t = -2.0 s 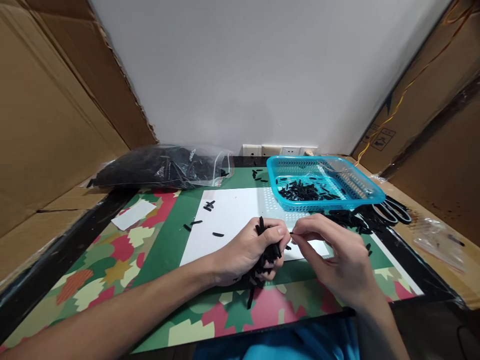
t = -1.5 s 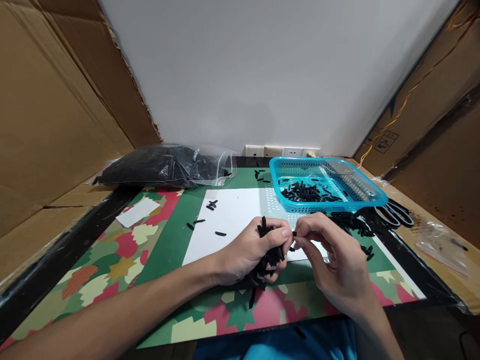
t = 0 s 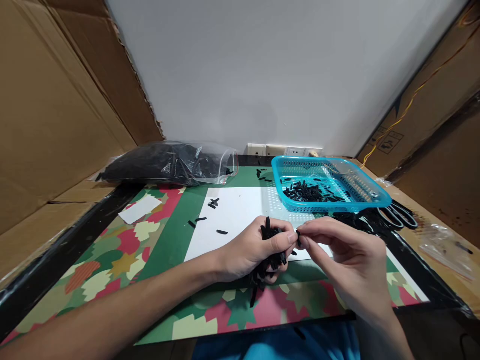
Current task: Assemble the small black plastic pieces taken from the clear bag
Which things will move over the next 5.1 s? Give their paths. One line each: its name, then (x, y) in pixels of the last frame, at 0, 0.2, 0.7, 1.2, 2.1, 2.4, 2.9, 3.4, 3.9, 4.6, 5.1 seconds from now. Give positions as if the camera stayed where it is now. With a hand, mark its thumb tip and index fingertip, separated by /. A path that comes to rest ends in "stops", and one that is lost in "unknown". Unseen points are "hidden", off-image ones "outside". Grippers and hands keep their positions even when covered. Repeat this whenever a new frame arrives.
bunch of small black plastic pieces: (270, 262) (269, 261) (269, 258) (263, 254) (263, 251) (264, 248) (267, 253) (266, 252) (265, 251) (266, 256) (266, 256)
small black plastic piece: (299, 238) (297, 240) (297, 238) (292, 231) (289, 227) (288, 227) (292, 233) stops
left hand: (304, 235)/(287, 254) (302, 236)/(287, 253) (299, 228)/(286, 250) (295, 223)/(281, 240) (291, 221)/(280, 237) (292, 219)/(279, 237) (298, 228)/(282, 243) (295, 226)/(281, 241) (295, 222)/(279, 239) (300, 227)/(283, 246) (296, 224)/(280, 242)
right hand: (304, 240)/(300, 234) (301, 239)/(298, 236) (302, 236)/(304, 227) (302, 240)/(294, 234) (303, 237)/(289, 231) (301, 230)/(289, 232) (299, 231)/(298, 242) (295, 232)/(296, 241) (296, 235)/(301, 226) (302, 238)/(298, 241) (308, 239)/(291, 241)

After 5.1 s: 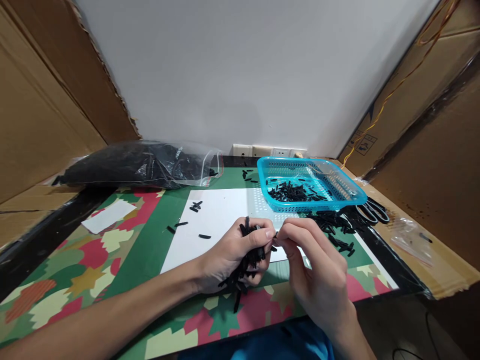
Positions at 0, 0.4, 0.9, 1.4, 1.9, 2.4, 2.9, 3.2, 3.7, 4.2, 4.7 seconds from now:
bunch of small black plastic pieces: (249, 262) (250, 263) (250, 265) (248, 256) (248, 269) (250, 269) (250, 268) (240, 258) (240, 263) (243, 266) (248, 267)
small black plastic piece: (275, 238) (277, 236) (279, 238) (278, 232) (282, 240) (278, 239) (275, 242) (268, 235) (270, 244) (274, 248) (274, 241)
left hand: (279, 227)/(263, 247) (282, 231)/(265, 249) (281, 233)/(269, 254) (277, 221)/(265, 241) (285, 240)/(268, 263) (286, 240)/(270, 260) (284, 235)/(267, 255) (273, 227)/(258, 247) (275, 236)/(260, 254) (282, 238)/(262, 257) (281, 235)/(264, 256)
right hand: (291, 241)/(274, 245) (287, 239)/(282, 249) (285, 243)/(283, 252) (288, 237)/(288, 244) (286, 242)/(285, 251) (285, 250)/(283, 259) (285, 247)/(282, 257) (284, 252)/(284, 263) (282, 253)/(279, 256) (285, 254)/(278, 255) (289, 250)/(268, 245)

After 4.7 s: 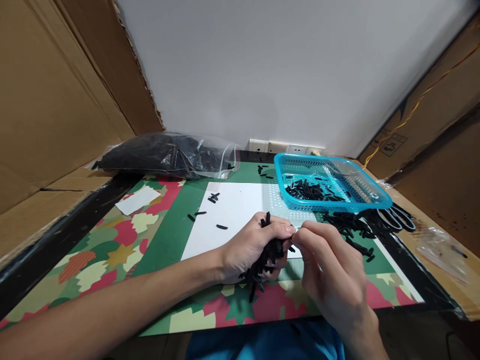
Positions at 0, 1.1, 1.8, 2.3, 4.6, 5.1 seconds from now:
bunch of small black plastic pieces: (266, 257) (256, 249) (255, 251) (258, 255) (261, 238) (258, 246)
small black plastic piece: (293, 235) (287, 233) (289, 237) (292, 245) hidden hidden
small black plastic piece: hidden hidden hidden hidden (282, 227) (297, 228)
left hand: (301, 229)/(282, 248) (289, 228)/(275, 245) (291, 233)/(273, 252) (291, 240)/(275, 255) (286, 212)/(275, 225) (292, 215)/(277, 235)
right hand: (307, 245)/(287, 238) (304, 244)/(299, 255) (301, 237)/(292, 225) (301, 243)/(295, 246) unknown

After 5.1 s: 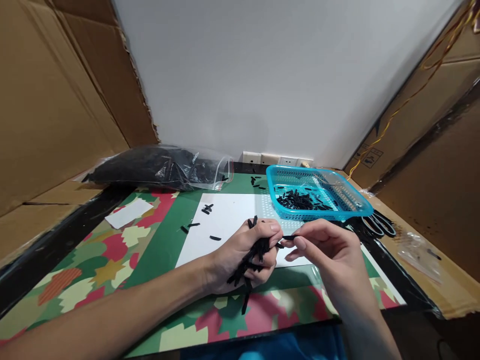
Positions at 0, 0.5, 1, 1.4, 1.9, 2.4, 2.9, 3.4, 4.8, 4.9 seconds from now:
right hand: (295, 240)/(296, 239) (292, 236)/(292, 236) (292, 234)/(291, 234) (295, 232)/(290, 240) (293, 232)/(290, 244) (294, 233)/(289, 243) (293, 232)/(289, 236) (293, 232)/(288, 236) (287, 253)/(281, 252) (286, 251)/(279, 252)

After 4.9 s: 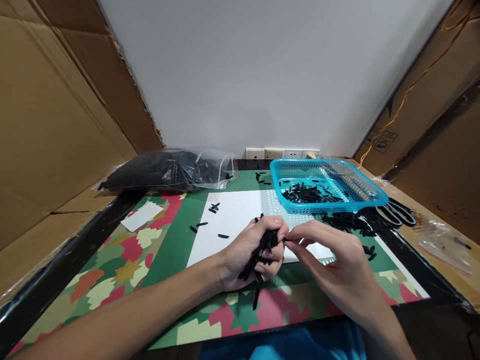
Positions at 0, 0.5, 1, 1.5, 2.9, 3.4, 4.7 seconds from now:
small black plastic piece: (285, 240) (298, 233) (291, 228) (291, 227) (293, 227) (293, 228) hidden
right hand: (291, 246)/(284, 248) (305, 232)/(304, 232) (299, 231)/(297, 232) (299, 228)/(296, 232) (301, 228)/(299, 229) (300, 233)/(300, 231) (319, 207)/(319, 202)

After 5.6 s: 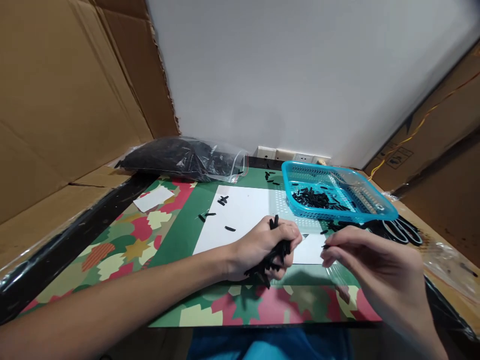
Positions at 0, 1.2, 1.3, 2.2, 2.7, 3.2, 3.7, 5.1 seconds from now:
bunch of small black plastic pieces: (275, 255) (278, 253) (276, 251) (276, 252) (275, 252) (275, 250) (275, 249) (269, 238)
left hand: (308, 230)/(291, 246) (308, 227)/(293, 247) (307, 224)/(293, 245) (308, 228)/(291, 245) (309, 227)/(289, 246) (307, 226)/(291, 244) (305, 226)/(290, 243) (292, 215)/(282, 229)
right hand: (326, 250)/(326, 253) (321, 239)/(322, 220) (321, 239)/(321, 220) (314, 237)/(309, 236) (315, 236)/(311, 236) (315, 236)/(311, 237) (315, 234)/(309, 237) (316, 216)/(319, 212)

